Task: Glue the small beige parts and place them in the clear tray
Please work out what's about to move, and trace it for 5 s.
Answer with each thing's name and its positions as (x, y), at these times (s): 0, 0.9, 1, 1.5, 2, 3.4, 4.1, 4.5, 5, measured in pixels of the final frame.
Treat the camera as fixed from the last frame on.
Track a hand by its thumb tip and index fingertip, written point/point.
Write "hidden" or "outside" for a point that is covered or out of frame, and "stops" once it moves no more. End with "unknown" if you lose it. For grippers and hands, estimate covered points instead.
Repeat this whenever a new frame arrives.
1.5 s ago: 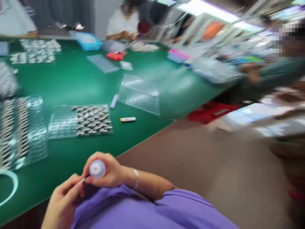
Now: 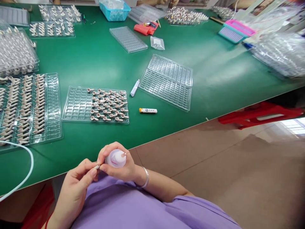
translucent glue bottle with needle tip: (116, 158) (108, 158) (108, 158) (106, 159) (107, 159) (105, 161) (111, 168) (102, 179) (101, 180)
small beige earbud part: (97, 167) (81, 155) (81, 155) (81, 155) (81, 155) (80, 160) (89, 172) (93, 171) (93, 170)
left hand: (97, 169)/(100, 170) (80, 159)/(82, 153) (80, 159)/(82, 153) (80, 159)/(82, 153) (80, 159)/(82, 153) (81, 163)/(81, 161) (89, 171)/(90, 170) (95, 170)/(96, 176) (95, 169)/(97, 174)
right hand: (101, 171)/(106, 155) (104, 166)/(102, 151) (104, 166)/(102, 151) (103, 167)/(101, 152) (104, 166)/(101, 152) (102, 170)/(99, 153) (104, 172)/(100, 158) (101, 169)/(97, 168) (100, 171)/(95, 171)

